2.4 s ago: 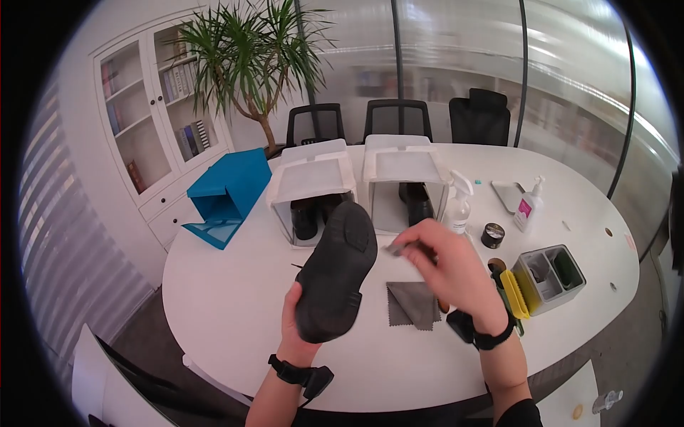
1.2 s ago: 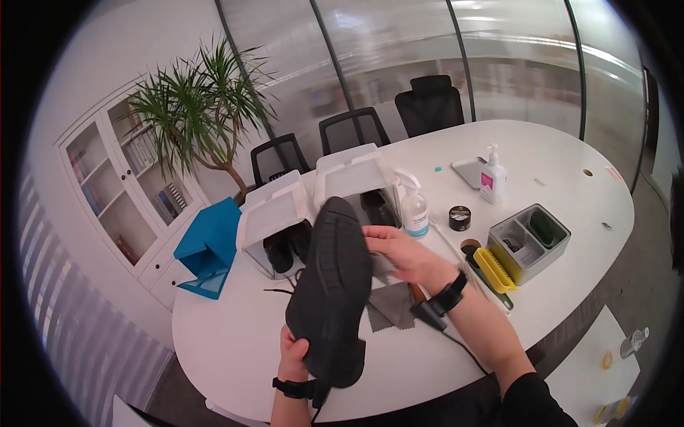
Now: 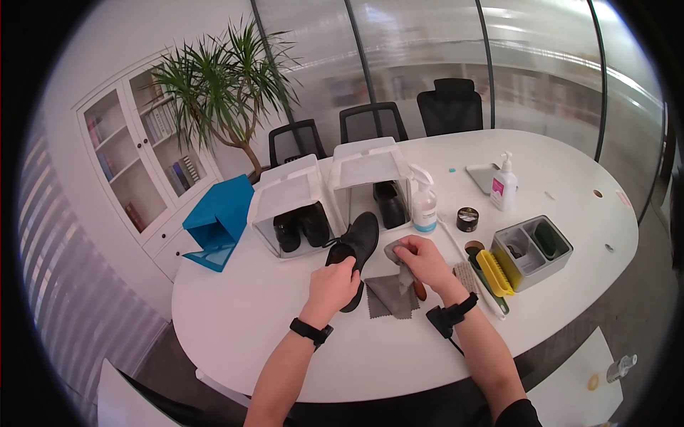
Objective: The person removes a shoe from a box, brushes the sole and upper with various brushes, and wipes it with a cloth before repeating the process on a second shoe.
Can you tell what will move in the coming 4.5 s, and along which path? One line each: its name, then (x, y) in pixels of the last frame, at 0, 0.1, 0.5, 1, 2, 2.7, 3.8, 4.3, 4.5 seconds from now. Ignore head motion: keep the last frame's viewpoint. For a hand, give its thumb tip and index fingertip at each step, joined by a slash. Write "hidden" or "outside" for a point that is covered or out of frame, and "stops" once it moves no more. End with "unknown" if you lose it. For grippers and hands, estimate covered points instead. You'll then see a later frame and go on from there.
black leather shoe (first): (354, 251) (355, 254) (363, 258) (363, 241) (357, 200) (351, 204) stops
black leather shoe (second): (389, 204) (389, 204) (389, 204) (389, 204) (389, 204) (388, 200) (334, 299) (338, 300) (340, 299)
left hand: (356, 272)/(347, 272) (361, 276)/(351, 274) (355, 311)/(364, 274) (372, 296)/(369, 272) (366, 215)/(365, 204) (402, 213)/(390, 205) (337, 308)/(320, 313) (344, 294)/(341, 295) (337, 274)/(352, 281)

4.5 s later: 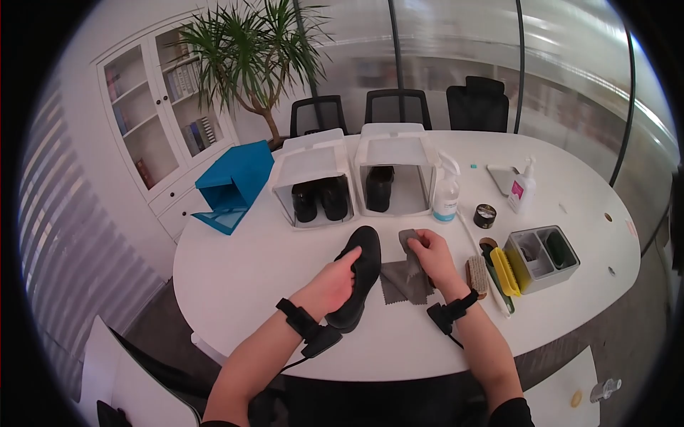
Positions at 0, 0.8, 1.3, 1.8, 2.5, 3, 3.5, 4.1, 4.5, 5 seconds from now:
black leather shoe (second): (356, 275) (352, 207) (334, 220) (332, 218) (321, 228) (320, 236) (324, 242) (341, 246) (343, 261) (351, 263)
grey polishing cloth: (410, 250) (405, 281) stops
yellow scrub brush: (504, 271) (504, 271) (504, 271) (504, 271) (504, 271) (502, 256) (454, 286) (452, 293) stops
long-handled green brush: (497, 282) (497, 282) (497, 282) (497, 282) (497, 282) (497, 282) (497, 282) (496, 281) (500, 277) (507, 270)
left hand: (358, 249)/(370, 258) (337, 232)/(347, 223) (350, 247)/(348, 240) (340, 252)/(337, 240) (343, 255)/(340, 244) (345, 258)/(341, 246) (352, 266)/(348, 255) (356, 268)/(350, 277) (352, 263)/(342, 278) (349, 291)/(340, 281)
right hand: (410, 239)/(409, 238) (412, 230)/(414, 234) (349, 395)/(325, 352) (351, 388)/(326, 340) (483, 239)/(494, 229) (508, 262)/(516, 256) (462, 286)/(467, 291) (500, 280)/(511, 278) (497, 291)/(513, 291) (504, 288)/(514, 282)

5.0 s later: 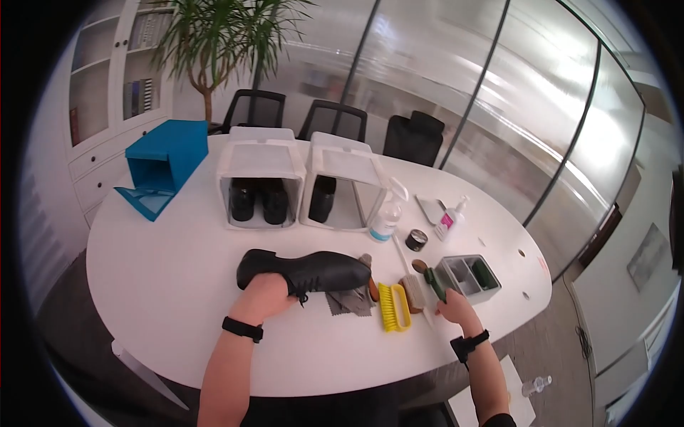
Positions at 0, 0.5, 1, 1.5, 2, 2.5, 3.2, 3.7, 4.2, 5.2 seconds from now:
black leather shoe (second): (305, 272) (308, 266) (275, 235) (291, 256) (293, 256) (292, 255) (293, 255) (301, 249) (308, 257) (308, 254)
oval green scrub brush: (483, 274) (483, 274) (483, 274) (483, 274) (481, 270) (480, 268) (479, 257) (384, 257) (325, 246) (304, 288)
left hand: (296, 301)/(285, 289) (296, 283)/(291, 268) (246, 234)/(271, 227) (271, 250)/(295, 253) (273, 253)/(295, 255) (271, 253)/(296, 251) (271, 248)/(297, 248) (268, 245)/(301, 247) (284, 252)/(314, 253) (288, 255)/(312, 260)
right hand: (437, 304)/(443, 299) (436, 306)/(443, 300) (432, 299)/(440, 289) (458, 278)/(458, 279) (477, 270)/(496, 273) (473, 276)/(489, 273) (481, 258)/(469, 254) (403, 243)/(372, 237) (316, 270)/(326, 222) (305, 309)/(288, 276)

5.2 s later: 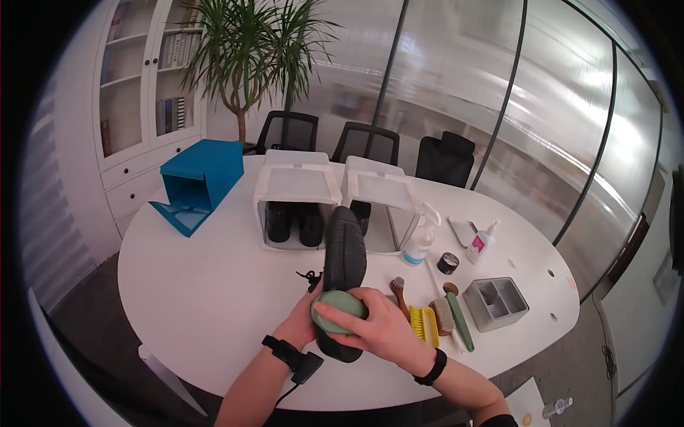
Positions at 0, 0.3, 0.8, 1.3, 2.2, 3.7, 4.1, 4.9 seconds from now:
black leather shoe (second): (343, 278) (353, 294) (352, 290) (358, 297) (358, 297) (307, 270) (322, 280) (364, 293)
oval green scrub brush: (339, 312) (398, 214) (384, 228) (405, 248) (402, 217) (364, 352) (370, 312) (352, 353)
left hand: (324, 278)/(346, 283) (335, 288)/(353, 290) (332, 284)/(352, 287) (341, 289)/(358, 292) (339, 285)/(359, 291) (288, 274)/(312, 269) (306, 278)/(331, 276) (343, 285)/(360, 288)
right hand: (338, 331)/(325, 300) (394, 231)/(405, 197) (372, 245)/(390, 204) (388, 262)/(410, 225) (388, 234)/(405, 197) (359, 370)/(350, 346) (356, 336)/(358, 301) (356, 373)/(336, 347)

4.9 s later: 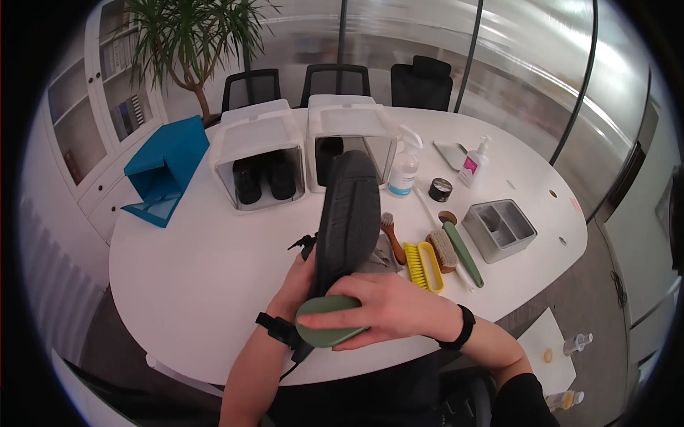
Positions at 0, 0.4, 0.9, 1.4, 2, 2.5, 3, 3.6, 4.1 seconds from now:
black leather shoe (second): (345, 240) (337, 240) (325, 235) (308, 233) (336, 243) (336, 250) (353, 259) (325, 234) (310, 230)
oval green scrub brush: (329, 321) (397, 271) (345, 261) (345, 270) (371, 245) (378, 197) (471, 193) (517, 219) (516, 218)
left hand: (318, 236)/(341, 235) (304, 239)/(330, 234) (299, 240)/(329, 237) (279, 228)/(312, 221) (314, 243)/(341, 238) (325, 247)/(343, 242) (323, 258)/(341, 246) (290, 237)/(320, 228) (279, 231)/(309, 221)
right hand: (346, 340)/(312, 316) (402, 294)/(381, 259) (343, 287)/(328, 252) (342, 298)/(334, 245) (357, 273)/(359, 229) (364, 229)/(366, 175) (476, 184)/(471, 188) (535, 212)/(525, 222) (467, 252)/(469, 239)

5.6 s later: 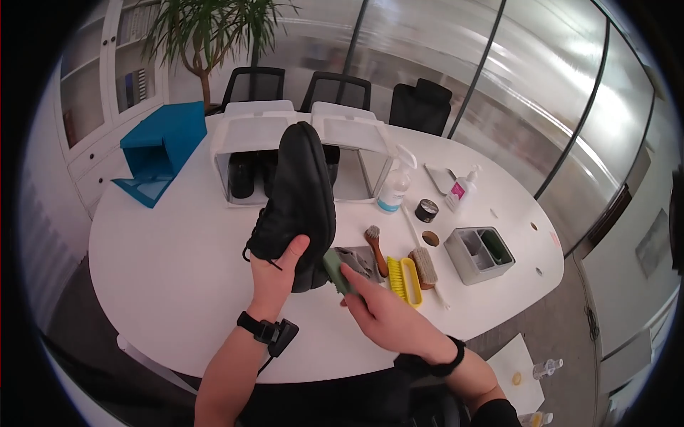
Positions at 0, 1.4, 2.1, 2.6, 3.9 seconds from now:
black leather shoe (second): (299, 206) (277, 225) (250, 226) (261, 238) (261, 228)
long-handled green brush: (343, 281) (334, 259) (345, 306) (370, 300) (345, 316)
left hand: (307, 237)/(297, 219) (252, 223)/(282, 217) (239, 237)/(260, 231) (279, 276)/(289, 273) (245, 236)/(270, 235)
right hand: (349, 297)/(345, 265) (341, 295)/(330, 252) (352, 335)/(337, 299) (363, 325)/(350, 286) (347, 336)/(334, 304)

